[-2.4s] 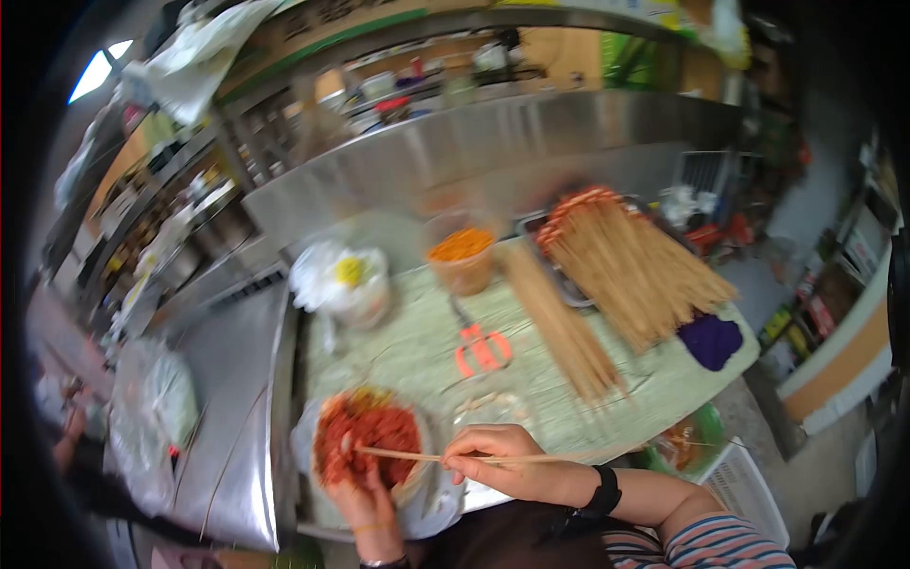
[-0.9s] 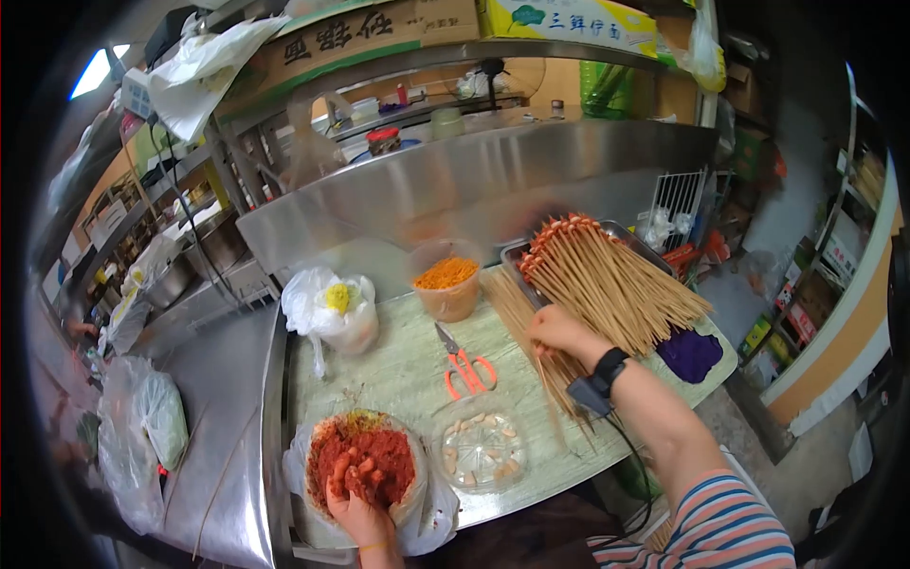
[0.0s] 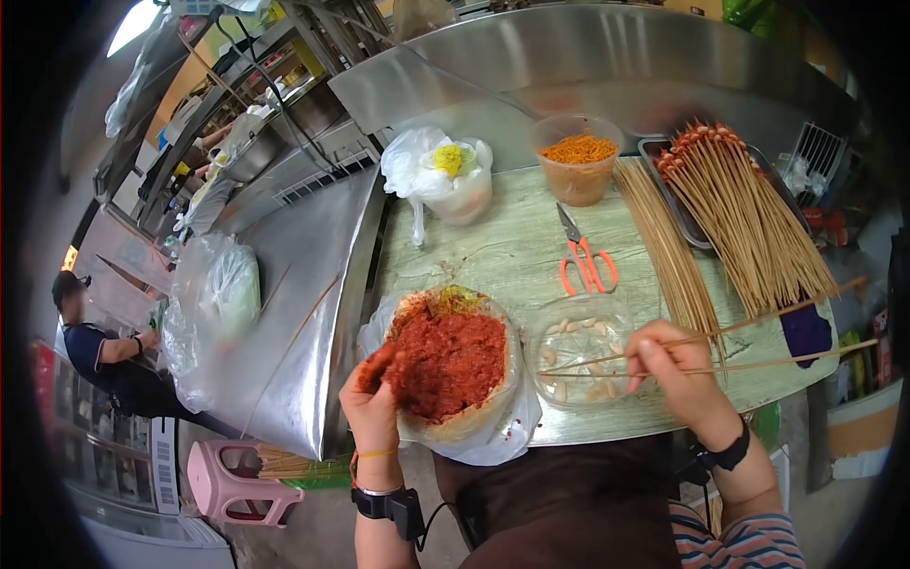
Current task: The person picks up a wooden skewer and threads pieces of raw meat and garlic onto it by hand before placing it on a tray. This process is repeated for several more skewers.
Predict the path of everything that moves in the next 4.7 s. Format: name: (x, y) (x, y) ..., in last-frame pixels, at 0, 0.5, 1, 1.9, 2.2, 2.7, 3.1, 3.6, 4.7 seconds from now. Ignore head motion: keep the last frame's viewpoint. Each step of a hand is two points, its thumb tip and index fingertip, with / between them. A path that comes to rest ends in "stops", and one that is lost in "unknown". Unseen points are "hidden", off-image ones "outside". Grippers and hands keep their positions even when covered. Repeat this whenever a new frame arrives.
pair of wooden skewers: (704, 356) (720, 369) (729, 376) (728, 364) (717, 345) (715, 326) (655, 335) (655, 333) (658, 370)
garlic clove: hidden hidden hidden (564, 352) (564, 345) (552, 344) (499, 384) hidden (455, 364)
piece of raw red meat: hidden hidden (429, 371) (424, 365) (449, 367) (454, 371) (483, 394) (492, 395) (447, 383)
left hand: (393, 367)/(390, 351) (466, 389)/(464, 375) (435, 378)/(438, 366) (432, 363)/(428, 344) (458, 364)/(462, 357) (460, 364)/(462, 350) (507, 404)/(496, 362) (494, 402)/(492, 379) (433, 373)/(434, 353)
right hand: (639, 350)/(631, 360) (693, 345)/(675, 364) (700, 351)/(681, 371) (671, 340)/(651, 355) (634, 333)/(625, 351) (691, 302)/(662, 326) (682, 289)/(651, 317) (670, 289)/(641, 318) (686, 349)/(653, 364)

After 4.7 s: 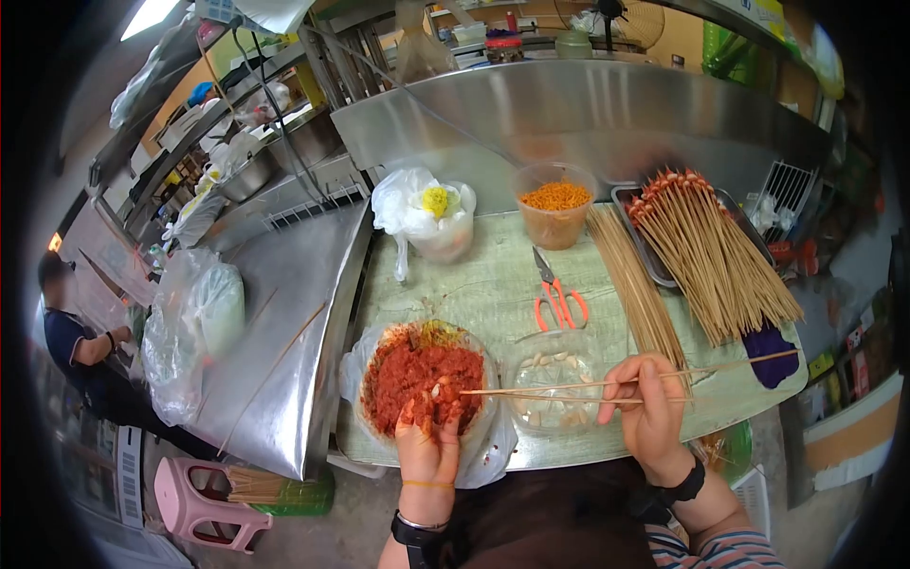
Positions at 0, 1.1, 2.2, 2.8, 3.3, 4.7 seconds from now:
pair of wooden skewers: (626, 387) (690, 252) (638, 409) (626, 445) (601, 455) (642, 374)
left hand: (419, 396)/(419, 379) (425, 383)/(428, 369) (432, 393)/(438, 378) (438, 398)/(440, 380) (432, 395)/(433, 380) (410, 384)/(405, 363)
right hand: (649, 367)/(621, 383) (616, 241)/(596, 236) (632, 387)/(595, 404) (629, 440)/(597, 436) (598, 456)/(572, 444) (621, 363)/(602, 363)

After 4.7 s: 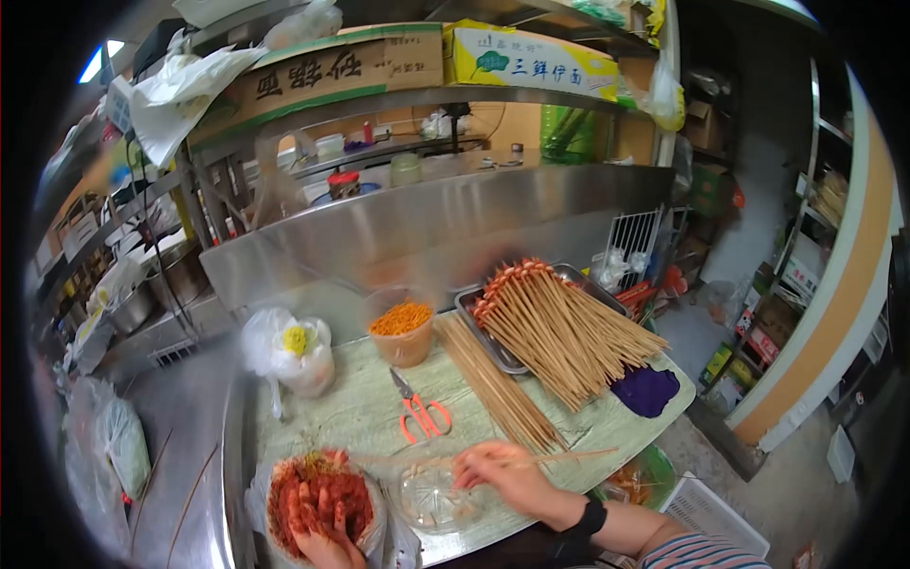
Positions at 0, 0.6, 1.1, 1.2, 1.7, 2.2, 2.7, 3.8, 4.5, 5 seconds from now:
pair of wooden skewers: (498, 459) (563, 314) hidden hidden hidden hidden hidden hidden hidden hidden
pair of wooden skewers: hidden hidden hidden hidden (497, 387) (485, 367) (507, 474) (542, 455) stops
left hand: (305, 509)/(296, 492) (319, 507)/(305, 491) (314, 509)/(307, 496) (315, 509)/(308, 496) (319, 507)/(312, 493) (320, 510)/(311, 495) (284, 525)/(274, 511) (301, 527)/(294, 515) (306, 517)/(304, 508) (312, 517)/(313, 506)
right hand: (475, 456)/(459, 460) (552, 290)/(543, 292) (486, 384)/(487, 383) (489, 382)/(491, 382) (486, 367)/(491, 374) (481, 374)/(481, 378) (461, 479)/(460, 481) (516, 448)/(506, 474) (525, 444)/(513, 470) unknown

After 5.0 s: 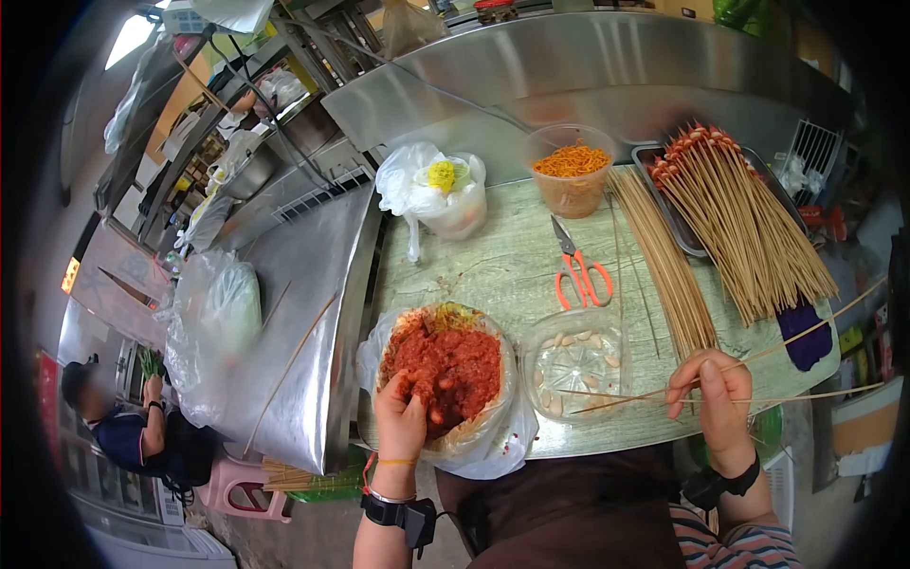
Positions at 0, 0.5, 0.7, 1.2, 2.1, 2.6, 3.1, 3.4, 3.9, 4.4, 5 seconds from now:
pair of wooden skewers: (722, 381) (722, 383) (717, 385) (732, 369) (703, 332) (628, 361) (639, 366) (645, 366) (656, 367) (674, 347) (658, 370)
garlic clove: hidden hidden hidden hidden (559, 371) (497, 420) (494, 408) (497, 404) (489, 402) (486, 411) (498, 422)
piece of raw red meat: (422, 385) (423, 394) (423, 391) (437, 388) (449, 384) (481, 427) (473, 426) (476, 421) (474, 419) (468, 422) (487, 432)
left hand: (426, 384)/(430, 372) (428, 383)/(431, 369) (428, 381)/(435, 372) (441, 382)/(444, 369) (453, 376)/(459, 371) (469, 409)/(503, 392) (475, 419)/(483, 397) (477, 414)/(484, 392) (480, 414)/(480, 389) (466, 416)/(476, 392) (464, 413)/(498, 398)

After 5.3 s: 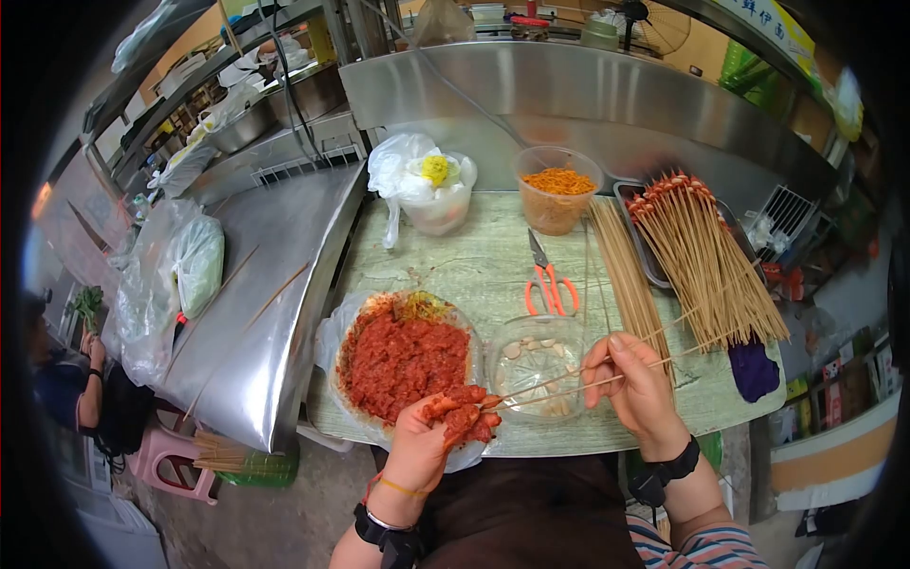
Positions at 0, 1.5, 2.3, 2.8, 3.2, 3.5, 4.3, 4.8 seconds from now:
pair of wooden skewers: (611, 368) (599, 448) (576, 446) (537, 442) (629, 375) (729, 244) hidden hidden
piece of raw red meat: (464, 418) (426, 383) (422, 378) (420, 372) (602, 234) (698, 152) hidden hidden
left hand: (468, 409)/(480, 396) (421, 379)/(420, 359) (413, 374)/(413, 356) (415, 374)/(406, 360) (353, 369)/(380, 329) (361, 369)/(382, 333) (397, 369)/(400, 345) (396, 361)/(394, 340)
right hand: (621, 337)/(596, 361) (574, 435)/(551, 431) (527, 428)/(521, 428) (481, 409)/(471, 405) (614, 360)/(594, 365) (746, 241)/(735, 228) (614, 298)/(620, 296) (637, 292)/(636, 294)

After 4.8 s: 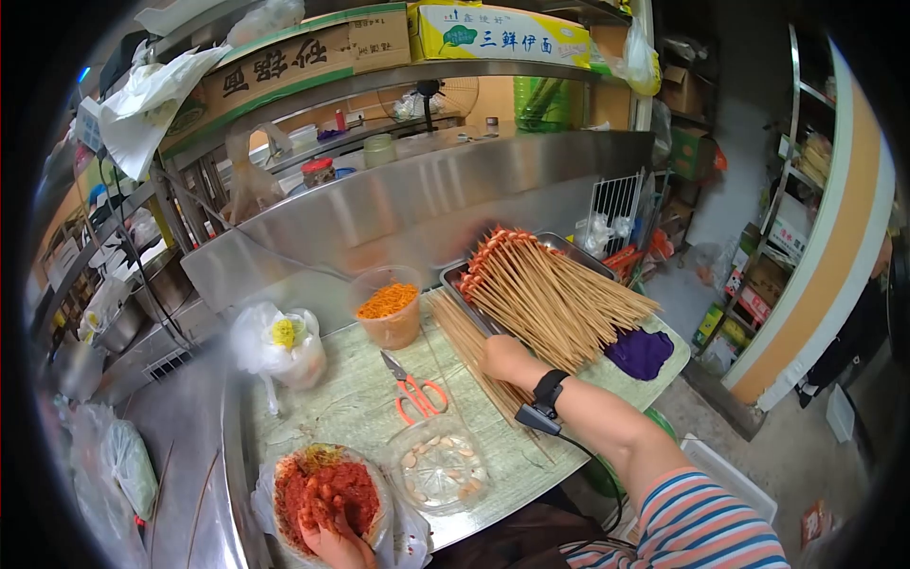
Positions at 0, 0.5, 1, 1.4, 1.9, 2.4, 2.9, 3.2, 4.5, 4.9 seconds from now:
pair of wooden skewers: (493, 370) (478, 364) (511, 429) (531, 426) (538, 420) (526, 418) (509, 405) (510, 405) (441, 449) (444, 445)
garlic clove: hidden hidden hidden hidden hidden (401, 461) (400, 463) (404, 462) (340, 520) (354, 515)
piece of raw red meat: hidden hidden hidden hidden hidden hidden (301, 513) (314, 514) (335, 524) (347, 524)
left hand: (315, 506)/(306, 491) (286, 516)/(275, 500) (354, 508)/(348, 493) (350, 496)/(345, 487) (319, 521)/(320, 507) (338, 520)/(337, 503) (311, 509)/(315, 501) (315, 509)/(318, 499) (321, 514)/(341, 501) (341, 516)/(351, 505)
right hand: (489, 360)/(490, 362) (462, 398)/(461, 396) (459, 450)/(461, 460) (472, 446)/(472, 458) (472, 426)/(468, 438) (453, 433)/(454, 445) (482, 400)/(474, 422) (507, 383)/(494, 406) (445, 420)/(433, 444) (450, 414)/(440, 437)

